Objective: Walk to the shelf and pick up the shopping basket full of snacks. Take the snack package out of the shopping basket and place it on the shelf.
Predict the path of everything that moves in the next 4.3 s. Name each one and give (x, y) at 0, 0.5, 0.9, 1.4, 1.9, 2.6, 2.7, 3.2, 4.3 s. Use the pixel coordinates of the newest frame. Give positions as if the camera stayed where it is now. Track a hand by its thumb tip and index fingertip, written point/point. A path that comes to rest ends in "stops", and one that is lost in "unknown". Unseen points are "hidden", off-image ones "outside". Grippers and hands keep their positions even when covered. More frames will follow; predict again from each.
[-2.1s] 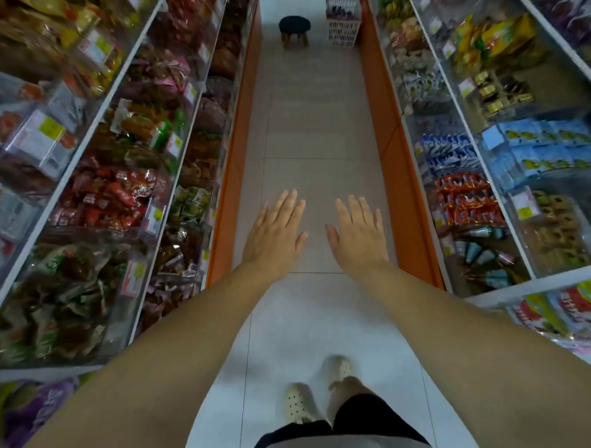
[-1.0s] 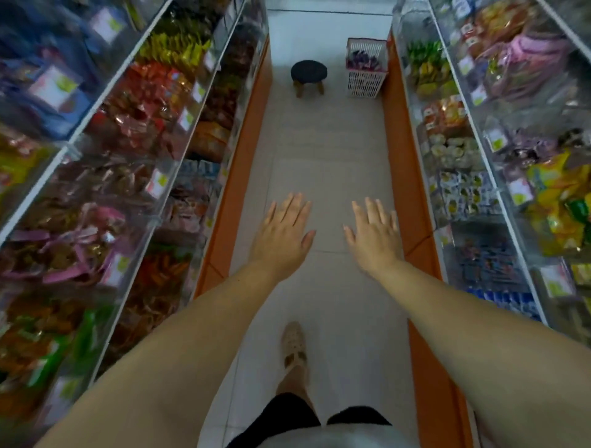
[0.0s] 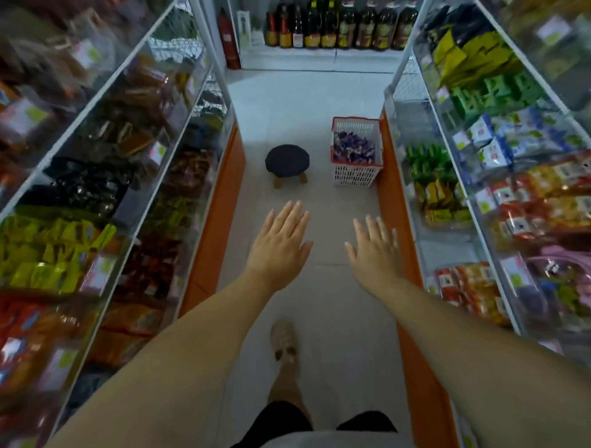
left hand: (310, 231)/(304, 201) (319, 106)/(319, 87) (328, 58)/(329, 45) (349, 44)/(356, 34) (386, 38)/(396, 32) (385, 67)/(389, 76) (378, 76)/(383, 82) (361, 125)/(368, 128) (361, 117)/(365, 118)
right hand: (349, 234)/(359, 210) (357, 123)/(362, 112) (359, 76)/(363, 65) (373, 64)/(381, 66) (398, 60)/(408, 60) (391, 82)/(400, 87) (382, 90)/(389, 96) (363, 135)/(373, 137) (364, 118)/(367, 119)

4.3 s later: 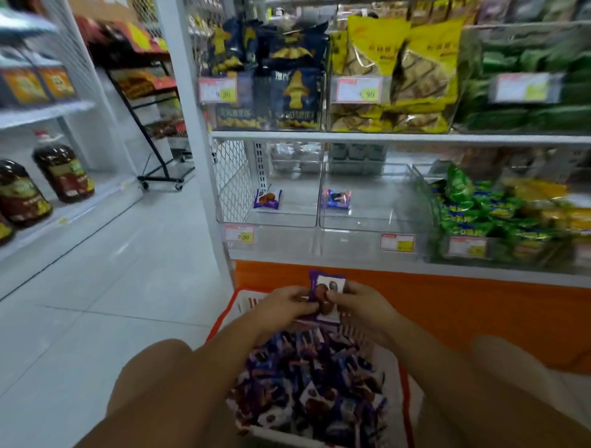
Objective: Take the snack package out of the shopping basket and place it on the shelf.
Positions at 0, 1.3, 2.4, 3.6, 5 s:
purple and white snack packet: (327, 296) (276, 191) (261, 203) stops
purple and white snack packet: hidden hidden hidden (305, 398) (262, 198)
left hand: (317, 303)/(322, 293) (253, 211)/(252, 198) (241, 223)/(240, 207) (289, 404)/(288, 381) (233, 218)/(232, 205)
right hand: (327, 294)/(323, 291) (279, 187)/(282, 185) (253, 203)/(277, 196) (300, 409)/(307, 384) (262, 201)/(270, 201)

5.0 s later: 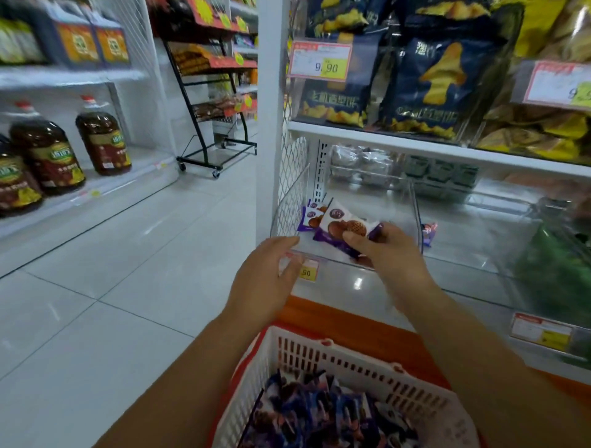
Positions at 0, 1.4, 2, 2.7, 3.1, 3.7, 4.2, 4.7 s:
purple and white snack packet: (346, 229) (312, 229) stops
blue and pink cookie packet: hidden hidden hidden (324, 421) outside (363, 388) (430, 300) (421, 240)
left hand: (300, 250)/(299, 230) (318, 371)/(324, 347) outside/(327, 409) (324, 433)/(327, 415) (336, 433)/(332, 427) (354, 383)/(357, 378) (419, 296)/(425, 285) (424, 257)/(418, 215)
right hand: (344, 232)/(355, 233) (359, 298)/(352, 291) (342, 445)/(340, 400) (355, 447)/(345, 419) outside/(321, 425) (381, 387)/(362, 383) (441, 306)/(439, 297) (420, 248)/(428, 250)

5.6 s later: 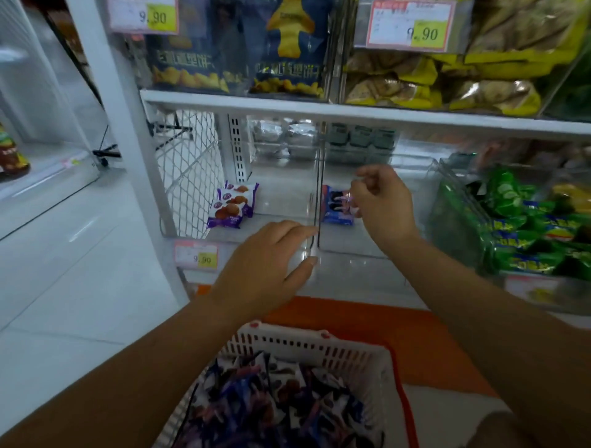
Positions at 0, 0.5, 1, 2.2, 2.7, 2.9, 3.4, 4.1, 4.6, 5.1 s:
purple and white snack packet: (286, 380) (286, 380) (285, 385) (241, 295) (225, 224) stops
blue and pink cookie packet: hidden hidden hidden hidden hidden hidden hidden (246, 397) (251, 394) (274, 381)
left hand: (314, 256)/(316, 227) (270, 406)/(274, 373) (245, 420)/(246, 370) (214, 292)/(222, 280) (180, 253)/(178, 221) (176, 249)/(175, 217) (175, 256)/(171, 217) (242, 398)/(250, 363) (248, 404)/(245, 380) (264, 385)/(267, 371)
right hand: (357, 181)/(357, 174) (295, 370)/(287, 356) (284, 401)/(289, 367) (242, 295)/(248, 286) (217, 219)/(233, 217) (213, 224)/(234, 218) (217, 220)/(227, 215) (281, 370)/(275, 365) (302, 405)/(295, 404) (281, 384)/(283, 377)

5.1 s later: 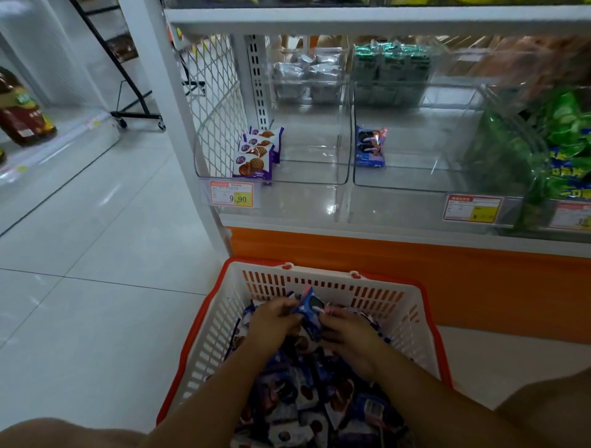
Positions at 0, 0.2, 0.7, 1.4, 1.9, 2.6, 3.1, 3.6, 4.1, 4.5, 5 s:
blue and pink cookie packet: (309, 311) (314, 291) (337, 248) (379, 156) (369, 159) stops
blue and pink cookie packet: hidden hidden hidden hidden hidden hidden (350, 354) (330, 351) (337, 332) (399, 180) (373, 173)
left hand: (300, 315)/(302, 303) (305, 300)/(305, 288) (323, 254)/(326, 241) (360, 151)/(352, 111) (361, 150)/(357, 109) (350, 168)/(341, 136) (298, 367)/(288, 328) (331, 354)/(329, 338) (330, 328)/(331, 320) (372, 184)/(370, 157) (360, 157)/(352, 116)
right hand: (316, 314)/(316, 309) (320, 301)/(320, 290) (348, 249)/(345, 244) (380, 157)/(390, 157) (369, 162)/(371, 162) (396, 113)/(404, 99) (356, 361)/(348, 328) (322, 363)/(330, 350) (348, 330)/(342, 330) (412, 184)/(409, 180) (378, 176)/(387, 174)

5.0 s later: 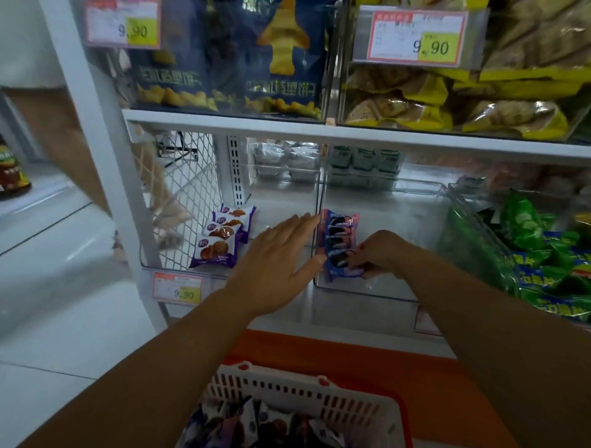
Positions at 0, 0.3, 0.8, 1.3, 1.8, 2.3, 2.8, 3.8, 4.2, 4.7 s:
purple and white snack packet: hidden hidden hidden outside outside (272, 439) (220, 302) (208, 259) stops
left hand: (322, 256)/(316, 212) (321, 256)/(318, 213) (303, 321)/(305, 279) outside outside outside/(267, 424) (202, 306)/(206, 277) (149, 298)/(159, 255) (201, 385)/(217, 357) outside
right hand: (347, 267)/(357, 266) (343, 264)/(355, 261) (383, 230)/(386, 213) outside outside outside/(299, 423) (215, 297)/(227, 273) (199, 264)/(216, 247) (251, 335)/(241, 333) outside

